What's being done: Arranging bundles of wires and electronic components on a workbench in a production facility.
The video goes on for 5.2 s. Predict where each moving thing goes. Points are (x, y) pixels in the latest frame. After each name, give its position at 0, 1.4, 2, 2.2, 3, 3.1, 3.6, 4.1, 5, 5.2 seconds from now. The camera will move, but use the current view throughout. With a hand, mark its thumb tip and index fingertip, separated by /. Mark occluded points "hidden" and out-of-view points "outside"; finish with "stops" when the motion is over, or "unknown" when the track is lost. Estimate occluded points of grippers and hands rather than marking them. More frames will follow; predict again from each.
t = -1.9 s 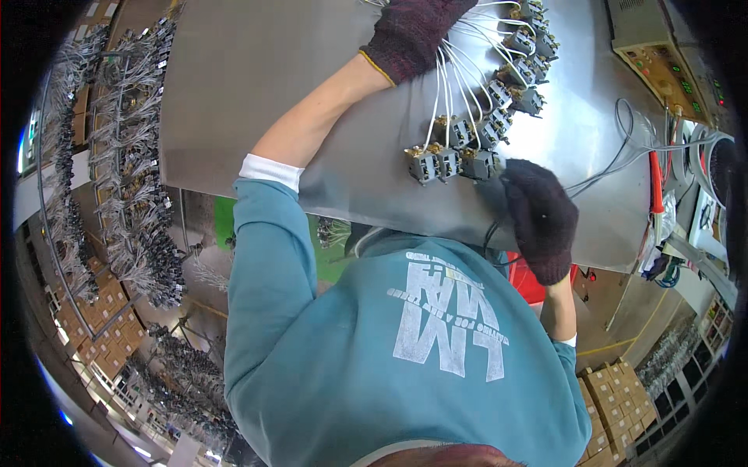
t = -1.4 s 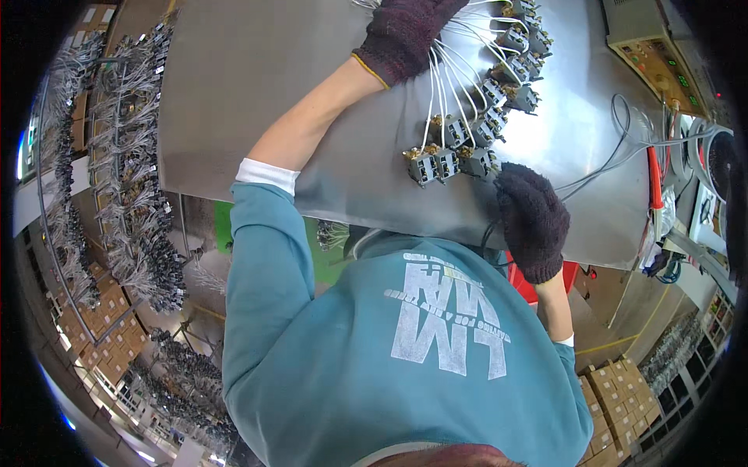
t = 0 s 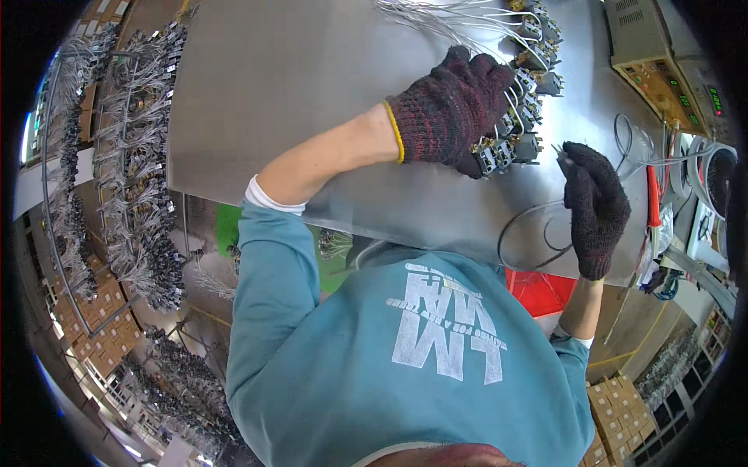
bundle of white wires with grey switch components: (514, 88) (516, 90) (516, 90) (516, 90) (542, 96) (538, 102) (518, 134) outside outside outside
black test probe with grey cable: (565, 161) (530, 174) (513, 180) (512, 174) (591, 113) (593, 114) (600, 121) (607, 128) stops
left hand: (469, 157)/(500, 98) (484, 165)/(506, 105) (484, 173)/(500, 106) (491, 166)/(505, 102) (508, 69)/(499, 45) (512, 63)/(509, 51) (526, 27)/(541, 23) (478, 4)/outside (442, 37)/(452, 18) (444, 36)/(457, 15)
right hand: (567, 169)/(564, 149) (531, 196)/(527, 175) (512, 201)/(506, 181) (516, 200)/(511, 178) (592, 118)/(597, 94) (566, 109)/(572, 72) (517, 75)/(525, 64) outside outside outside

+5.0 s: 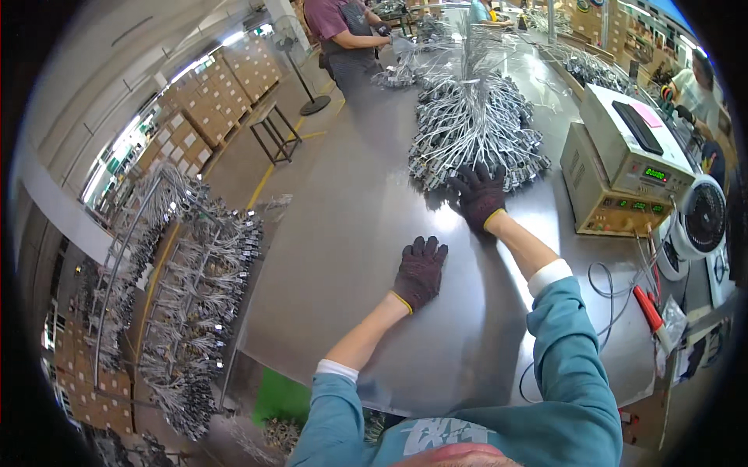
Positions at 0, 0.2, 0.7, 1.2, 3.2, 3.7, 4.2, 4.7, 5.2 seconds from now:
bundle of white wires with grey and brass switch components: (355, 421) (355, 421) (355, 421) (355, 421) (375, 423) (342, 408) (295, 443) (397, 457) (670, 327)
left hand: (434, 267)/(441, 249) (436, 265)/(444, 246) (337, 301)/(341, 282) (328, 385)/(319, 377) (380, 437)/(379, 432) (313, 432)/(310, 428) (166, 439)/(167, 421) (43, 282)/(55, 321) (379, 174)/(392, 184)
right hand: (457, 200)/(453, 181) (453, 206)/(449, 186) (414, 264)/(412, 253) (367, 295)/(356, 284) (277, 333)/(267, 325) (281, 336)/(274, 326) (336, 391)/(308, 373) (346, 439)/(286, 406) (407, 349)/(416, 333)

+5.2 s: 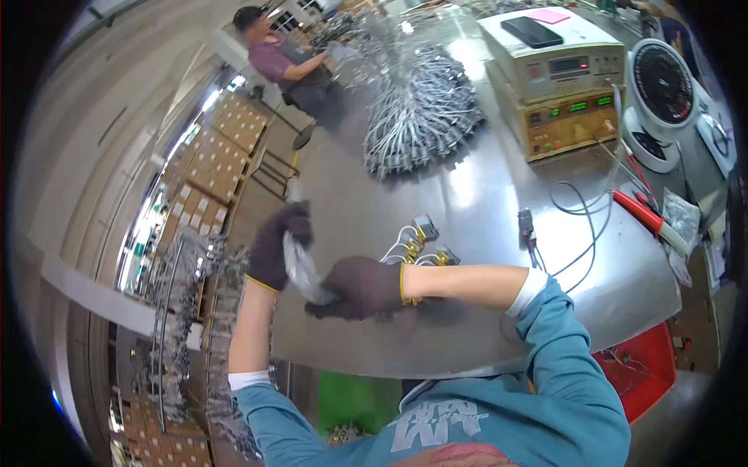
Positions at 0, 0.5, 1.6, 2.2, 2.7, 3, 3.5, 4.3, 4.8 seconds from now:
bundle of white wires with grey and brass switch components: (392, 266) (404, 265) (409, 218) (391, 224) (388, 229) (396, 235) (391, 242) (400, 248) (400, 253)
left hand: (280, 202)/(294, 204) (341, 168)/(374, 160) (362, 250)/(364, 261) (356, 266)/(369, 277) (367, 217)/(370, 213) (366, 207)/(367, 203) stops
right hand: (313, 314)/(335, 305) (380, 264)/(372, 241) (390, 275)/(378, 257) (393, 283)/(386, 264) (418, 280)/(404, 250) (423, 270)/(405, 238) (410, 300)/(391, 279) (433, 220)/(428, 200) (435, 237)/(433, 220)

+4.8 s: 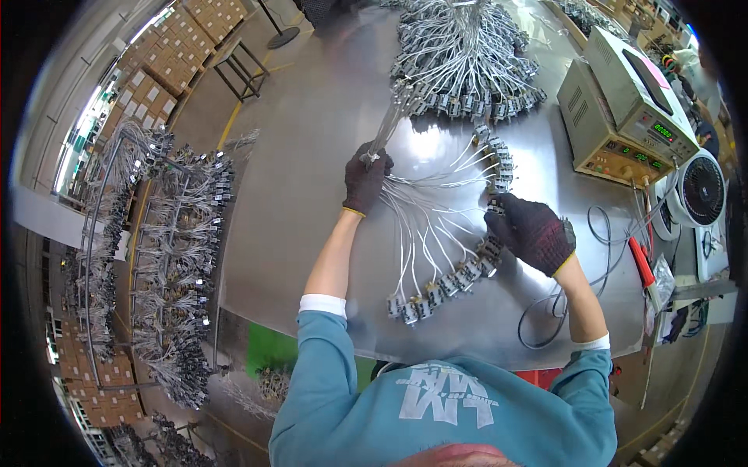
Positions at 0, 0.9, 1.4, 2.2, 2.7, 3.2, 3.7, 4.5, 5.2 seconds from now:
bundle of white wires with grey and brass switch components: (444, 224) (449, 218) (441, 226) (462, 211) (452, 244) (427, 271) (411, 270) (404, 266) (400, 268)
black test probe with grey cable: (569, 231) (569, 231) hidden hidden hidden (563, 259) (539, 230) (501, 221) (499, 238)
left hand: (384, 148)/(386, 143) (405, 149)/(408, 140) (398, 147)/(394, 136) (446, 216)/(456, 177) (452, 225)/(471, 195) (418, 264)/(450, 226) (404, 263)/(435, 222) (404, 233)/(428, 216) (400, 226)/(425, 218)
right hand: (495, 221)/(498, 200) (495, 152)/(495, 145) (497, 173)/(494, 173) (509, 148)/(503, 149) (507, 184)/(503, 183) (564, 250)/(576, 227) (553, 234)/(554, 213) (509, 229)/(502, 215) (510, 243)/(501, 229)

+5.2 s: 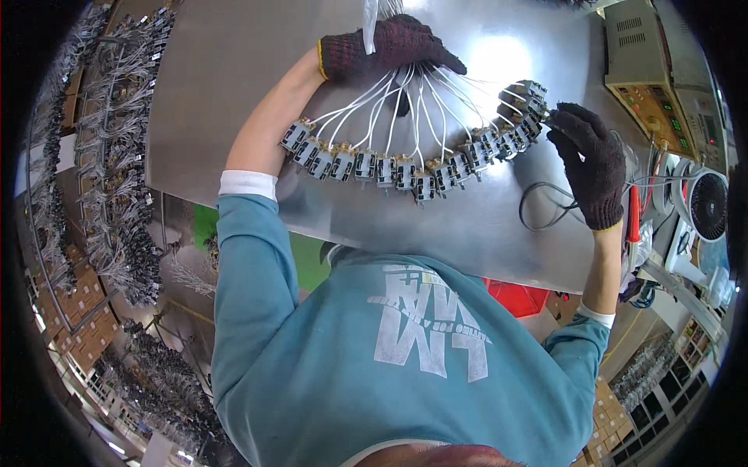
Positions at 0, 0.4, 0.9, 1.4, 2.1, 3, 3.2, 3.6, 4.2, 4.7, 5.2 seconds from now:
bundle of white wires with grey and brass switch components: (411, 123) (418, 124) (433, 123) (440, 122) (457, 117) (480, 114) (480, 114) (491, 113) (494, 107) (497, 105) (502, 99)
black test probe with grey cable: (559, 126) (558, 146) (563, 151) (563, 157) (548, 145) (565, 147) (558, 150) (564, 157) stops
left hand: (422, 67)/(460, 66) (420, 88)/(469, 66) (426, 107)/(481, 64) (435, 104)/(488, 64) (446, 102)/(492, 59) (468, 97)/(504, 53) (468, 96)/(501, 53) (489, 82)/(504, 49) (487, 74)/(499, 42) (487, 70)/(492, 35) (479, 60)/(482, 28)
right hand: (560, 136)/(558, 116) (554, 150)/(558, 132) (559, 156)/(564, 137) (556, 162)/(562, 144) (546, 149)/(551, 132) (559, 150)/(562, 134) (556, 154)/(558, 138) (560, 164)/(564, 146) (560, 171)/(564, 151) (564, 172)/(569, 154) (560, 171)/(562, 154)

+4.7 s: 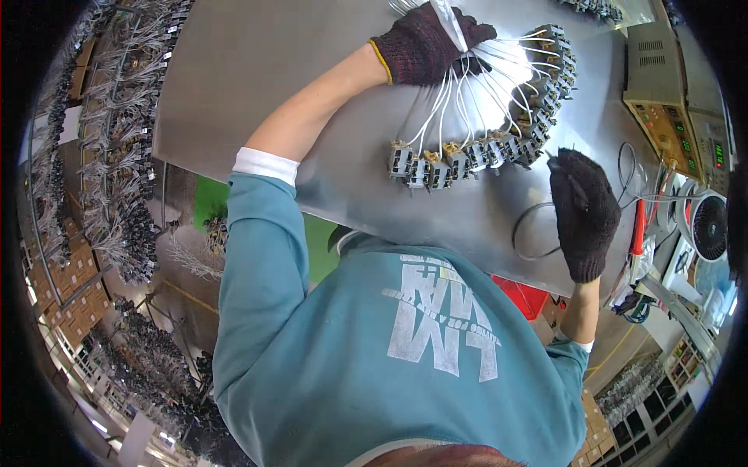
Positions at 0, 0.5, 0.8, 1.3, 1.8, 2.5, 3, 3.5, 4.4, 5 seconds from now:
bundle of white wires with grey and brass switch components: (489, 103) (494, 97) (496, 96) (497, 94) (498, 91) (499, 90) (497, 86) (508, 80) (525, 56) (529, 57)
black test probe with grey cable: (559, 168) (554, 164) (540, 158) (541, 159) (545, 158) (541, 163) (520, 165) (534, 178) (540, 164) (565, 166)
left hand: (480, 67)/(488, 31) (473, 56)/(479, 23) (475, 54)/(480, 26) (476, 56)/(485, 23) (472, 54)/(485, 22) (471, 52)/(486, 20) (479, 55)/(483, 20) (476, 52)/(480, 15) (459, 173)/(549, 121) (503, 162)/(553, 118)
right hand: (553, 178)/(559, 158) (549, 176)/(552, 158) (539, 172)/(541, 152) (538, 171)/(540, 149) (539, 173)/(541, 150) (535, 173)/(536, 152) (522, 180)/(519, 160) (532, 188)/(534, 169) (541, 181)/(539, 155) (562, 176)/(566, 154)

